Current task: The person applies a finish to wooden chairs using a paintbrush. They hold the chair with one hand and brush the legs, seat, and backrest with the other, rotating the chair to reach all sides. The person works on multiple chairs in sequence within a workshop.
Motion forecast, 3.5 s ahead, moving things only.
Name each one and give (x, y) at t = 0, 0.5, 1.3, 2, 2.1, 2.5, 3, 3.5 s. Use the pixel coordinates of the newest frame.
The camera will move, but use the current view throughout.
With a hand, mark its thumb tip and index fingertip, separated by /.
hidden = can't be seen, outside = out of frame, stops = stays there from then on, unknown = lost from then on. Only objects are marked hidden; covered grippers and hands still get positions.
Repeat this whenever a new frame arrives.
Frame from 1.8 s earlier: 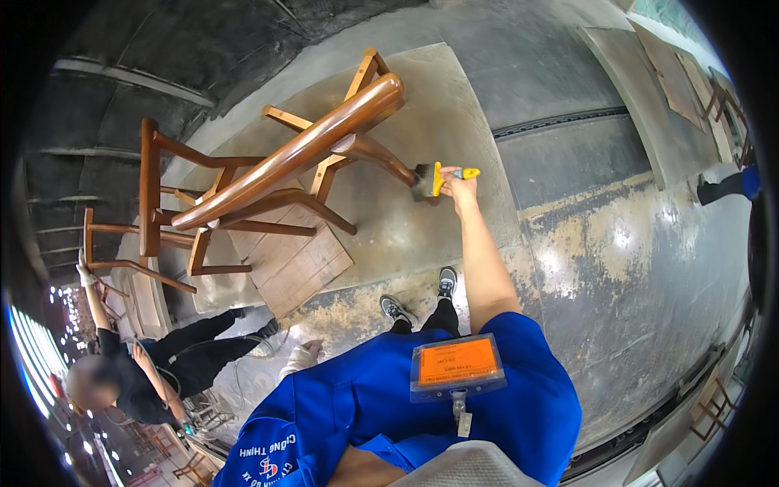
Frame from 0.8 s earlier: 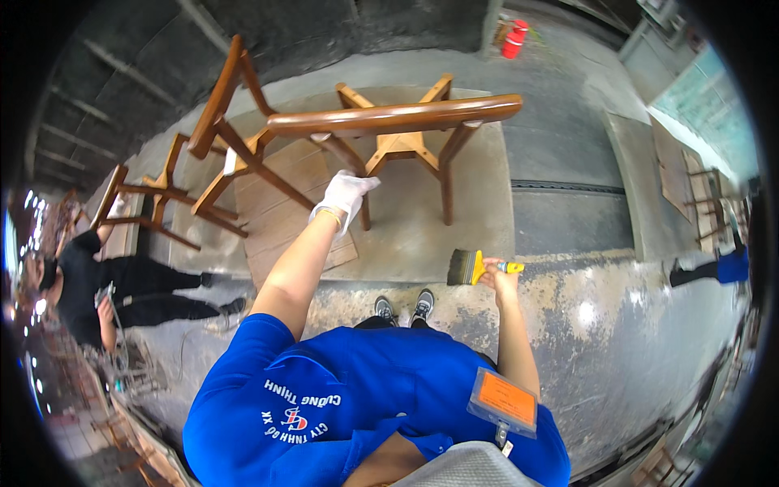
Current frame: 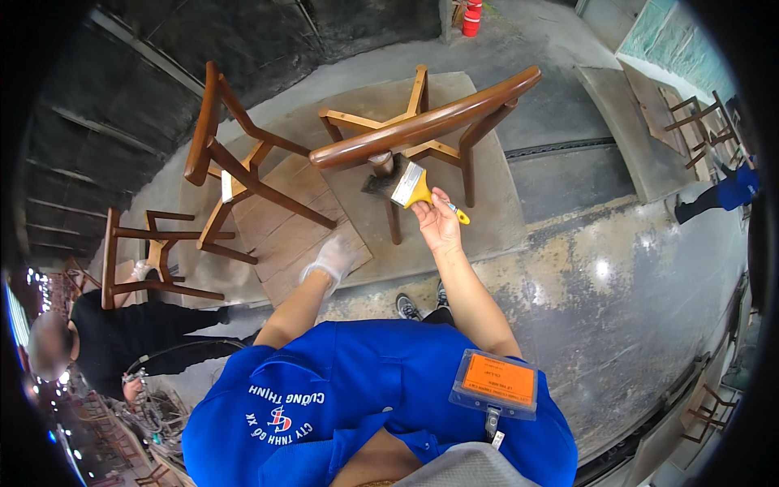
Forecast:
yellow-handled paintbrush: (414, 189) (421, 213) (502, 171) (480, 151) (566, 132) (525, 175) (524, 226) (494, 300)
left hand: (360, 254)/(344, 239) (327, 320)/(319, 317) (332, 306)/(329, 299) (348, 293)/(348, 292) (345, 295)/(345, 292) (369, 323)/(361, 322) (417, 351)/(411, 356) (433, 394)/(429, 394)
right hand: (438, 195)/(438, 189) (432, 208)/(434, 201) (493, 198)/(493, 189) (485, 175)/(478, 169) (563, 136)/(558, 128) (554, 181)/(547, 169) (535, 210)/(524, 206) (496, 287)/(478, 280)

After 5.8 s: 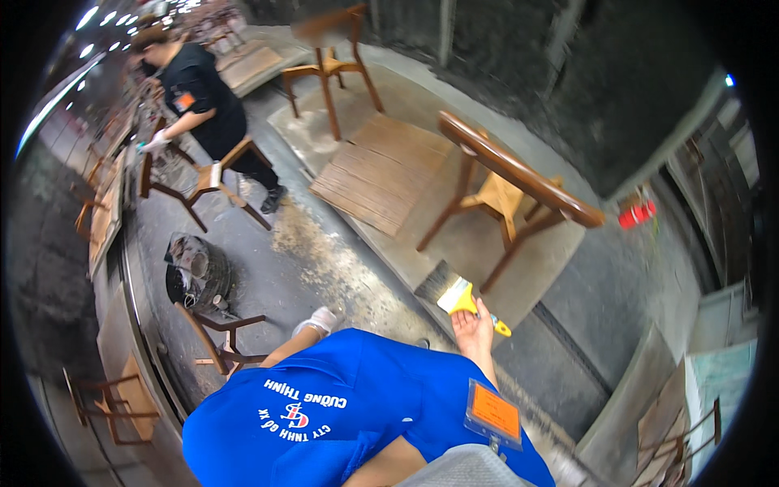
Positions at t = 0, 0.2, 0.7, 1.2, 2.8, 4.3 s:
yellow-handled paintbrush: (463, 300) (481, 306) (494, 343) (498, 358) (554, 177) (500, 254)
wooden chair frame: (500, 192) (500, 192) (506, 186) (505, 172) (509, 166) (509, 163)
left hand: (345, 315)/(339, 314) (377, 289)/(370, 285) (474, 203)/(466, 195) (484, 162)/(480, 165) (455, 172)/(450, 166) (461, 164)/(450, 155)
right hand: (481, 299)/(469, 297) (497, 310)/(489, 305) (506, 354)/(506, 349) (507, 369)/(507, 365) (544, 201)/(543, 185) (500, 267)/(500, 254)

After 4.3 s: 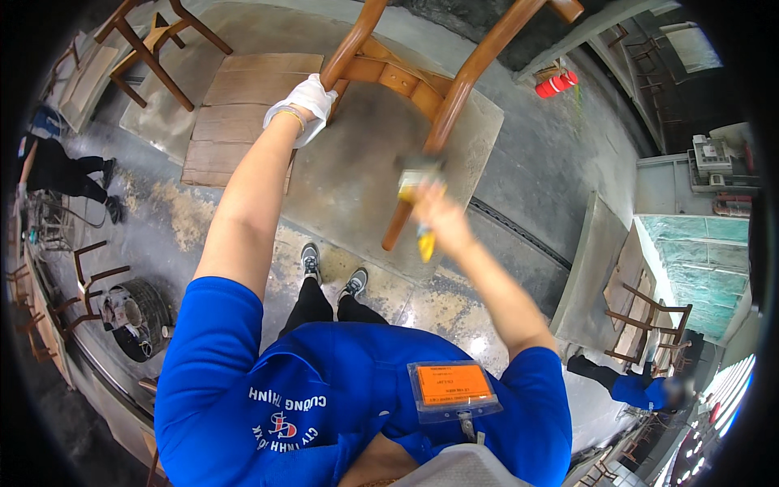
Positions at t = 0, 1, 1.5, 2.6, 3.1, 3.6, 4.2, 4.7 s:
yellow-handled paintbrush: (417, 197) (386, 182) (377, 23) (366, 37) (312, 103) (317, 107) (372, 54) (477, 91)
wooden chair frame: (402, 73) (403, 75) (408, 69) (386, 43) (398, 71) (398, 72) (411, 64) (402, 70)
left hand: (336, 93)/(319, 84) (338, 102)/(325, 97) (340, 113)/(326, 106) outside outside outside outside (407, 8)/(399, 4)
right hand: (422, 214)/(418, 198) (393, 191)/(390, 187) (377, 43)/(372, 38) (358, 60)/(362, 56) (327, 128)/(314, 119) (324, 132)/(314, 123) (352, 84)/(347, 74) (480, 115)/(491, 115)

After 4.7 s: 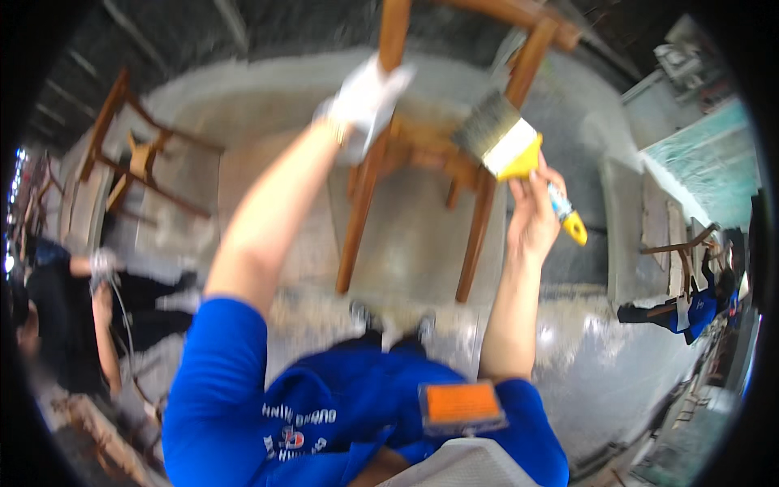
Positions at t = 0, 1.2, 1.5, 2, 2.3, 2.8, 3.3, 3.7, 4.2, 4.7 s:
yellow-handled paintbrush: (519, 156) (533, 167) (483, 306) (489, 290) (514, 213) (535, 224) (468, 302) (520, 130) (489, 193) (498, 214)
wooden chair frame: (428, 140) (432, 148) (429, 149) (428, 151) (426, 149) (424, 151) (425, 146) (424, 144) (422, 141) (412, 144)
left hand: (414, 76)/(398, 71) (406, 95)/(391, 95) (406, 96)/(392, 96) (401, 96)/(388, 96) (394, 118)/(375, 116) (387, 134)/(363, 132) (391, 126)/(368, 131) (387, 130)/(364, 130) (385, 127)/(362, 128) (370, 128)/(349, 129)
right hand: (529, 178)/(537, 175) (538, 191)/(542, 188) (497, 289)/(500, 288) (501, 285)/(504, 280) (521, 224)/(524, 220) (536, 233)/(537, 228) (479, 299)/(471, 297) (527, 145)/(520, 140) (498, 205)/(492, 193) (511, 208)/(507, 202)

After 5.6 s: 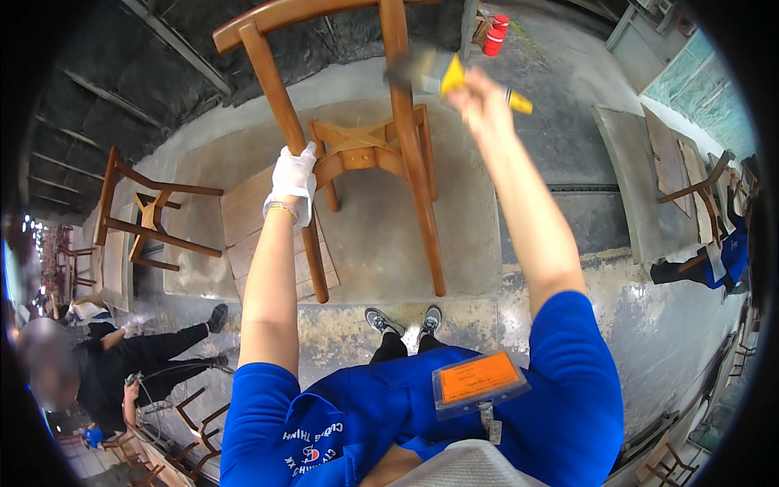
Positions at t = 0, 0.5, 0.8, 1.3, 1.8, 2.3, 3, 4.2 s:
yellow-handled paintbrush: (452, 78) (457, 12) (415, 142) (281, 43) (320, 158) (319, 168) (428, 131) (522, 339)
wooden chair frame: (358, 146) (358, 143) (357, 143) (359, 148) (349, 142) (346, 155) (355, 148) (363, 164)
left hand: (313, 145)/(299, 151) (316, 141)/(304, 147) (320, 139)/(306, 148) (319, 145)/(313, 153) (281, 104)/(301, 112) (290, 89)/(303, 97) (316, 121)/(317, 126) (318, 162)/(320, 165)
right hand: (470, 82)/(469, 72) (468, 22)/(470, 15) (425, 152)/(408, 144) (302, 62)/(294, 63) (329, 185)/(320, 183) (327, 197)/(317, 196) (429, 152)/(434, 154) (532, 331)/(535, 334)

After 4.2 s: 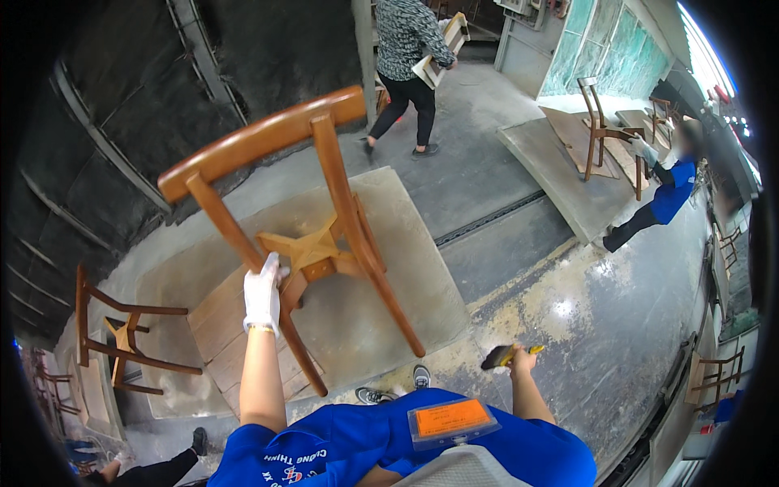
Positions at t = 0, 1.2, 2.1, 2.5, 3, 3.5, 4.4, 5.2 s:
yellow-handled paintbrush: (509, 356) (521, 339) (490, 309) (486, 350) (507, 386) (503, 347) (431, 146) (264, 191)
wooden chair frame: (314, 253) (325, 269) (331, 269) (353, 275) (352, 272) (344, 271) (349, 277) (349, 277)
left hand: (277, 260)/(278, 263) (374, 252)/(369, 254) (325, 339)/(321, 346) (375, 338)/(372, 343) (312, 275)/(327, 278) (309, 291)/(324, 283) (299, 369)/(310, 359) (258, 426)/(265, 428)
right hand: (514, 345)/(519, 347) (523, 339)/(528, 332) (491, 310)/(494, 309) (485, 350)/(488, 350) (506, 385)/(507, 383) (504, 348)/(504, 345) (418, 167)/(412, 157) (287, 196)/(286, 191)

